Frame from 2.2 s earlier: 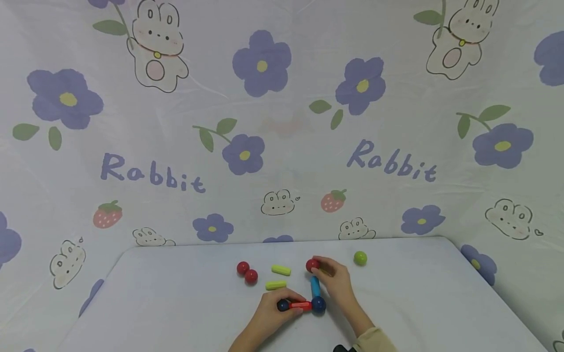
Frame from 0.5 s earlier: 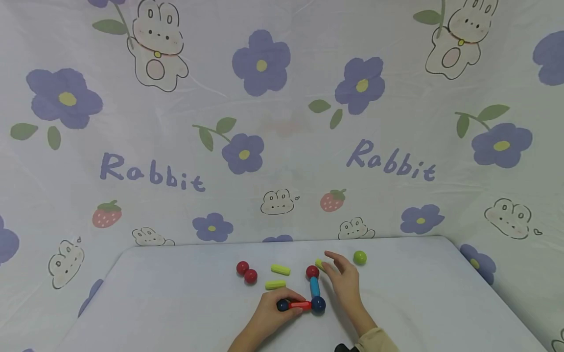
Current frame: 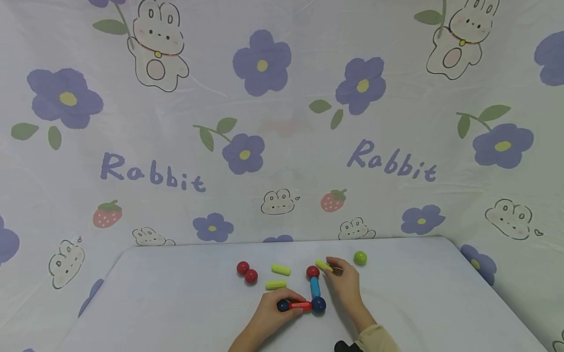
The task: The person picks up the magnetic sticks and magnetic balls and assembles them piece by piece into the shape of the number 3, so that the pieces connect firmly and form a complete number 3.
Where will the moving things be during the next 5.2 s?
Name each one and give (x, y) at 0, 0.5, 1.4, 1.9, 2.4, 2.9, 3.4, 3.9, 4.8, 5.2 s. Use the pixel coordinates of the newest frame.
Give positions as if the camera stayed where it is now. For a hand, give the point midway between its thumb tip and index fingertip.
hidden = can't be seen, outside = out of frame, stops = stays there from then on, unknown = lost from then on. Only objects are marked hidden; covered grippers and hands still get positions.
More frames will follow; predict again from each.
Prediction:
yellow-green magnetic stick: (324, 266) (325, 266) (318, 257) (314, 253) (311, 255) stops
right hand: (327, 256) (327, 257) (323, 250) (319, 248) (316, 248) (316, 249) (318, 247) (333, 239) (349, 238) (355, 244)

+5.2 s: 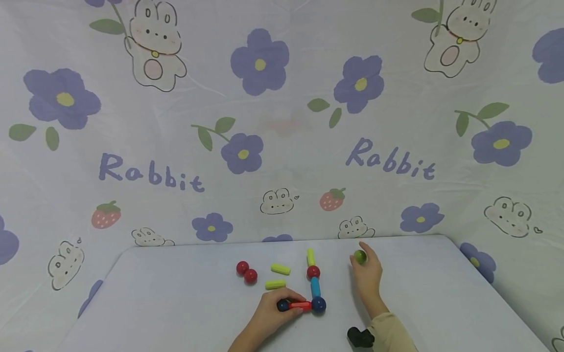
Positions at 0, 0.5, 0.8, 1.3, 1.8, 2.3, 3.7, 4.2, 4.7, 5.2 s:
green magnetic ball: (360, 256) (359, 256) (356, 257) (351, 257) (339, 254) (327, 249) (315, 243) (313, 243) (311, 244) (311, 247)
right hand: (354, 243) (355, 246) (353, 248) (349, 247) (338, 245) (328, 240) (317, 234) (315, 234) stops

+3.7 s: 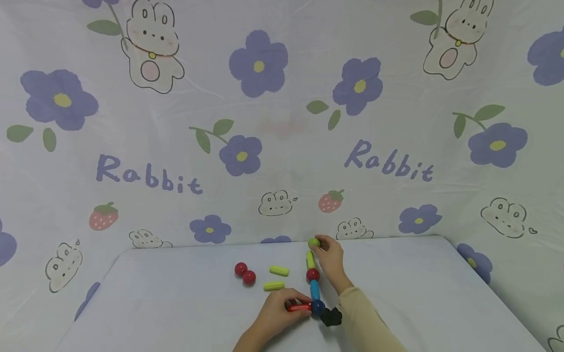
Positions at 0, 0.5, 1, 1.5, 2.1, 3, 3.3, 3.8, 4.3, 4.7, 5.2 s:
left hand: (313, 293) (313, 293) (312, 293) (313, 293) (313, 293) (313, 292) (313, 292) (312, 291) (298, 271) (285, 267) (284, 271)
right hand: (316, 235) (314, 235) (312, 236) (312, 238) (312, 240) (315, 256) (315, 261) stops

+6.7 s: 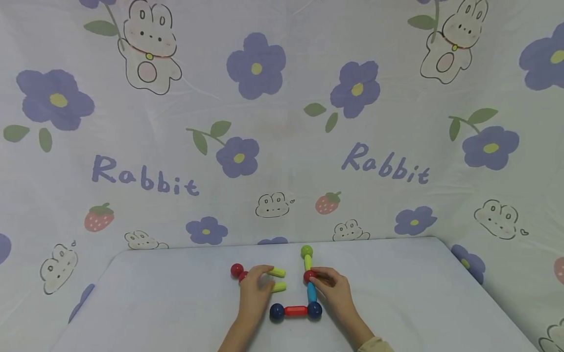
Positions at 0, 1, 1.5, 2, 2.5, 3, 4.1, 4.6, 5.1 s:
yellow-green magnetic stick: (278, 272) (277, 272) (279, 270) (284, 260) (288, 253) (291, 252) stops
left hand: (279, 266) (283, 262) (285, 261) (289, 252) (291, 245) (295, 244) stops

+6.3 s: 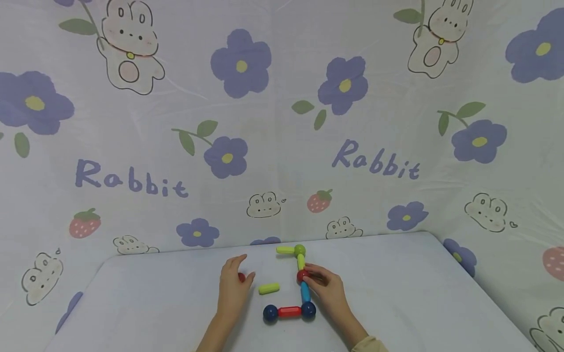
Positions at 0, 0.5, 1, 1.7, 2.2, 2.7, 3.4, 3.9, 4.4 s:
red magnetic ball: (241, 279) (239, 278) (243, 280) (248, 277) (256, 266) (263, 256) (267, 251) stops
left hand: (258, 257) (251, 265) (256, 269) (260, 266) (268, 255) (274, 247) (278, 243) stops

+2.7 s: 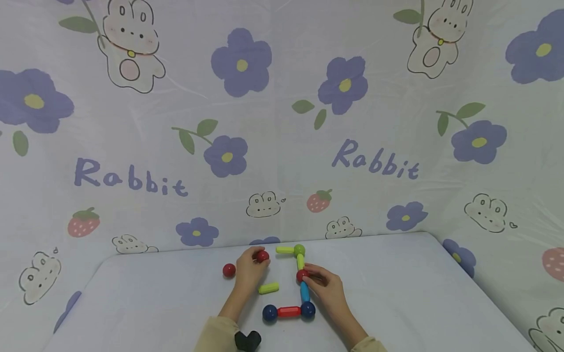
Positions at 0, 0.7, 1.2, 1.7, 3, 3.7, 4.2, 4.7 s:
left hand: (273, 247) (277, 243) (279, 242) (279, 244) (275, 244) (271, 259) (275, 275) (274, 274)

